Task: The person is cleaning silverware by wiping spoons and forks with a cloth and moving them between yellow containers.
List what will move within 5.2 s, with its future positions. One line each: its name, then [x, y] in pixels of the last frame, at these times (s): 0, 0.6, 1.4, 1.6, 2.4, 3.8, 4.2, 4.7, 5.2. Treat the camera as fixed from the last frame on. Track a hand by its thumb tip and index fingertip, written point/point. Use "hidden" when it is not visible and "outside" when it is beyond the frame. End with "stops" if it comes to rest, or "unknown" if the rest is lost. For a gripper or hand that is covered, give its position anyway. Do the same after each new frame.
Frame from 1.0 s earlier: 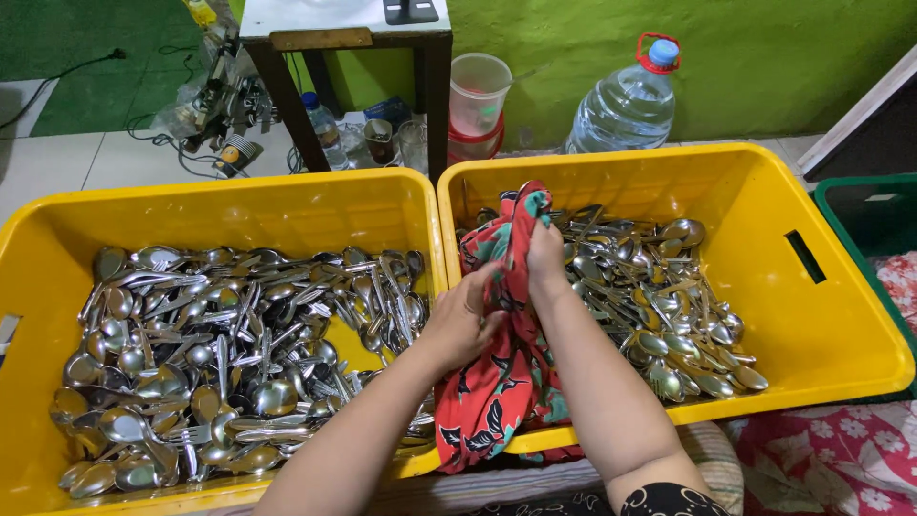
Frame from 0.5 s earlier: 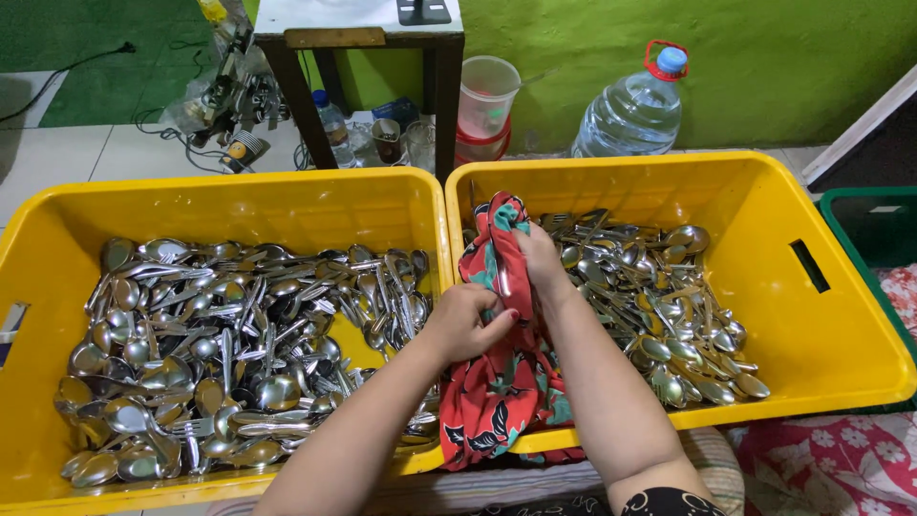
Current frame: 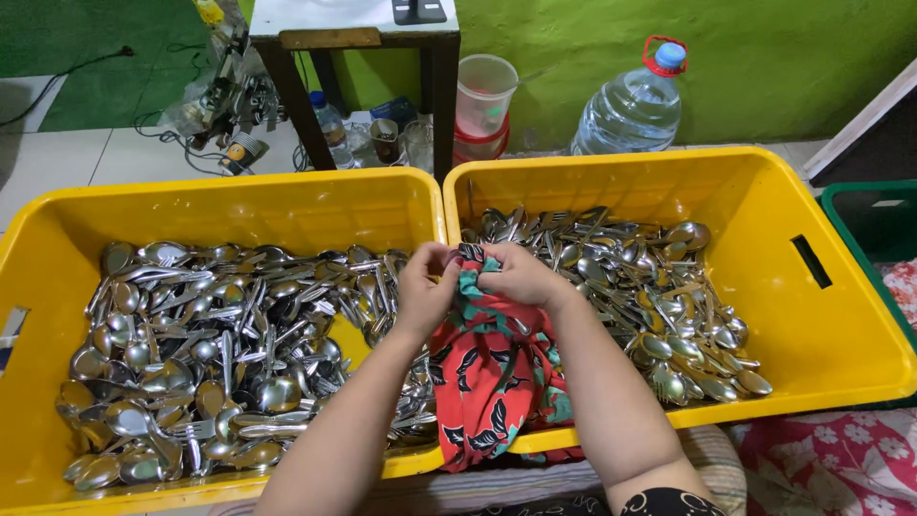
red floral cloth: [490, 361] [490, 355] [488, 351] [487, 353] [489, 351] [496, 348] [493, 336] stops
metal spoon: [479, 265] [454, 252] [474, 281] [478, 288] hidden [488, 218] hidden hidden hidden
left hand: [460, 261]/[451, 255] [426, 248]/[431, 254] [468, 285]/[472, 287] [466, 287]/[474, 289] [463, 286]/[475, 281] [407, 239]/[415, 251] [403, 334]/[382, 309] [400, 349]/[386, 349] [398, 376]/[397, 367]
right hand: [477, 286]/[474, 280] [496, 273]/[501, 265] [472, 260]/[477, 240] [486, 242]/[492, 236] [469, 255]/[472, 239] [531, 219]/[537, 217] [542, 192]/[511, 218] [522, 199]/[496, 227] [520, 205]/[503, 231]

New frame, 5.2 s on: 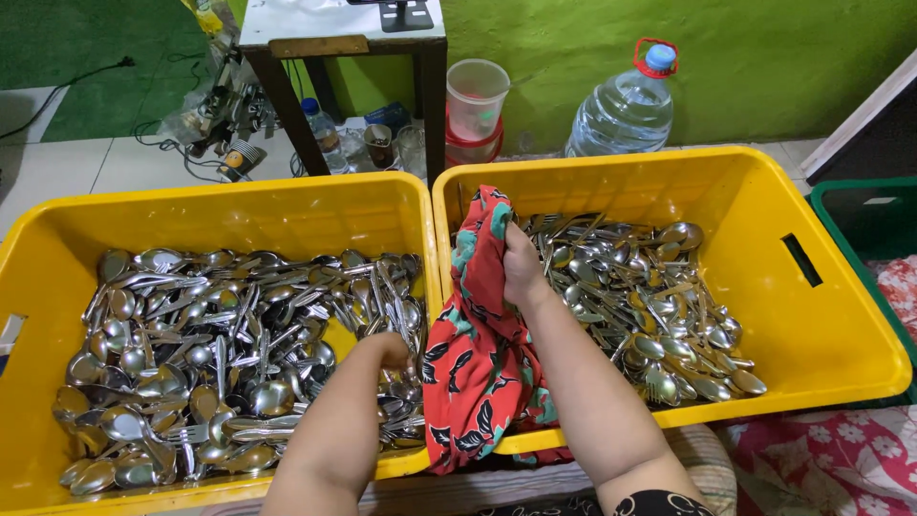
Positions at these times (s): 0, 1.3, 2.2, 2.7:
metal spoon: hidden hidden [420, 297] [464, 286]
left hand: [395, 380]/[394, 371] [380, 284]/[375, 277] [412, 250]/[404, 239] [446, 273]/[441, 252]
right hand: [508, 208]/[491, 234] [506, 209]/[490, 233] [448, 271]/[455, 217] [477, 235]/[474, 214]

